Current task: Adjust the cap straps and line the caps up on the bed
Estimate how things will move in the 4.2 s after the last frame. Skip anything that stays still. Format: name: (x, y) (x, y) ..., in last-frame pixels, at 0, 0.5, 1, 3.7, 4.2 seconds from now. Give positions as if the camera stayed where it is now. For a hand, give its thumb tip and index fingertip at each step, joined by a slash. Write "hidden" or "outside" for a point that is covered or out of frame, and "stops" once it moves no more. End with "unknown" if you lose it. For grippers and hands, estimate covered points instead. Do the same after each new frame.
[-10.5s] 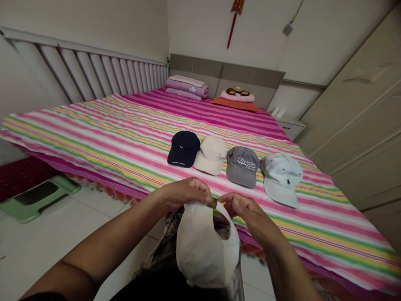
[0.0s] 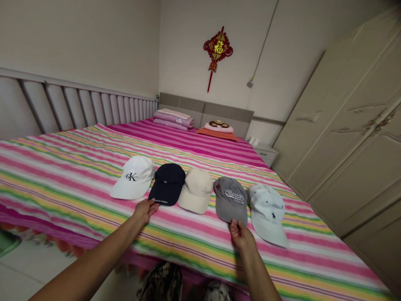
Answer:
white CK logo cap: (133, 177) (133, 177) (133, 177) (135, 176) (145, 177)
navy cap: (167, 184) (167, 184) (167, 184) (176, 185) (176, 185)
left hand: (155, 200)/(152, 199) (155, 200)/(151, 199) (155, 201)/(151, 199) (124, 189)/(127, 189) (133, 191)/(135, 191)
right hand: (237, 214)/(234, 213) (242, 209)/(239, 208) (243, 213)/(240, 212) (211, 221)/(211, 220) (210, 221)/(211, 220)

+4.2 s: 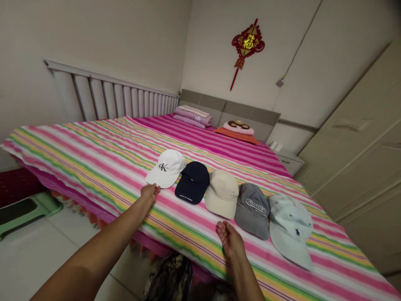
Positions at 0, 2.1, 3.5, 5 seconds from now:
left hand: (153, 181)/(155, 181) (183, 196)/(182, 197) (168, 237)/(164, 214) unknown
right hand: (224, 222)/(225, 222) (223, 212)/(220, 214) outside (309, 250)/(302, 245)

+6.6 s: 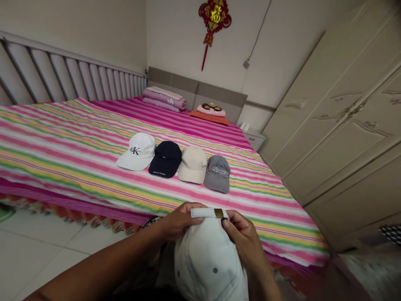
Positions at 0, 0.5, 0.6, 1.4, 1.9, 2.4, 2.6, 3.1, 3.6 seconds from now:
pale blue polo cap: (209, 259) (203, 261) (202, 262) (201, 265) (196, 260) (196, 253) (195, 252) (199, 230) (219, 231)
left hand: (203, 220)/(209, 215) (210, 227)/(211, 223) (209, 228)/(209, 223) (212, 225)/(211, 225) (203, 219)/(204, 218) (201, 205)/(198, 209) (201, 204)/(200, 209) (194, 179)/(198, 188) (195, 181)/(205, 181)
right hand: (223, 219)/(219, 217) (219, 225)/(221, 227) (222, 225)/(223, 229) (219, 220)/(222, 232) (219, 219)/(222, 230) (239, 210)/(238, 221) (232, 210)/(228, 215) (227, 235)/(214, 231) (247, 237)/(234, 232)

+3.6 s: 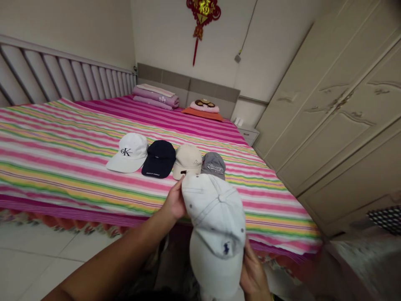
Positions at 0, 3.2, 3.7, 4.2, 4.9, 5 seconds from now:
gray lettered cap: (214, 166) (213, 169) (218, 182) (195, 227) (178, 273) (178, 274)
pale blue polo cap: (215, 230) (246, 184) stops
right hand: (243, 234)/(231, 230) (222, 182)/(218, 183) (233, 199)/(230, 194) (224, 255)/(213, 241) (214, 232)/(216, 223) (213, 232)/(216, 223)

